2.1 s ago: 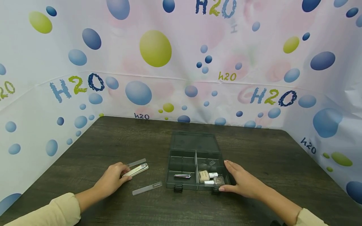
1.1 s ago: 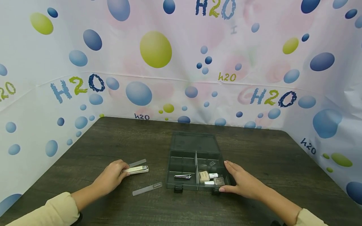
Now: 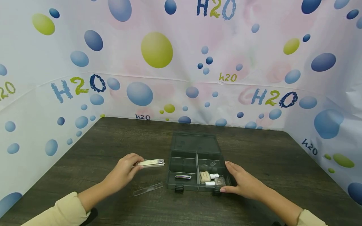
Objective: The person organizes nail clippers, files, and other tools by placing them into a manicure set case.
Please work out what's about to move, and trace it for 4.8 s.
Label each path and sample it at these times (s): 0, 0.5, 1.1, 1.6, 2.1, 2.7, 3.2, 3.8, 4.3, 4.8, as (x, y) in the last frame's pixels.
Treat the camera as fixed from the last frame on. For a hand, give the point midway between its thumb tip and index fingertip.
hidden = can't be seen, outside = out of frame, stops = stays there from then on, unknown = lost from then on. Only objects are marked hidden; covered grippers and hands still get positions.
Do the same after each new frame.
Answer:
large cream nail clipper: (151, 163) (165, 165) (182, 170) (185, 174) (184, 177) (184, 180) stops
left hand: (144, 166) (158, 168) (175, 173) (179, 176) (179, 180) (176, 181) (179, 168) (155, 167) (149, 180) (142, 194)

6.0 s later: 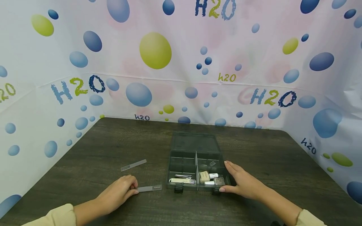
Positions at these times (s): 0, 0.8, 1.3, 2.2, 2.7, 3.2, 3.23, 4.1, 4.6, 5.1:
clear glass nail file: (148, 189) (149, 180) (158, 167) (177, 153) (181, 156) (182, 155) (182, 155) (183, 160) stops
left hand: (137, 193) (139, 185) (148, 172) (168, 157) (173, 157) (174, 156) (174, 157) (175, 160) (178, 156) (167, 149)

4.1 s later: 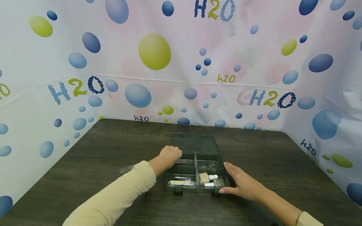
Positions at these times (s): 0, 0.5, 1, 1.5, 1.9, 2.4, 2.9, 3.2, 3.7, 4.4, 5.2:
clear glass nail file: (129, 168) (129, 168) (129, 168) (129, 168) (129, 168) (129, 168) (133, 167) (133, 168) (134, 169) (134, 164) (140, 154)
left hand: (174, 161) (177, 158) (166, 150) (150, 156) (140, 160) (130, 167) (124, 172) (122, 173) (122, 172) (124, 166) (131, 156)

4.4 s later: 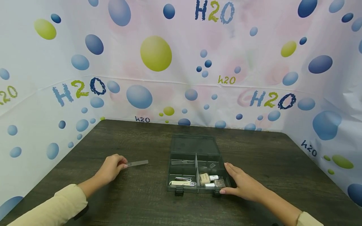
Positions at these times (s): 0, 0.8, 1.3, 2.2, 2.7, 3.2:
clear glass nail file: (136, 164) (142, 155) (151, 149) (172, 153) (181, 160) (183, 164)
left hand: (126, 167) (133, 156) (141, 153) (163, 156) (173, 161) (178, 163)

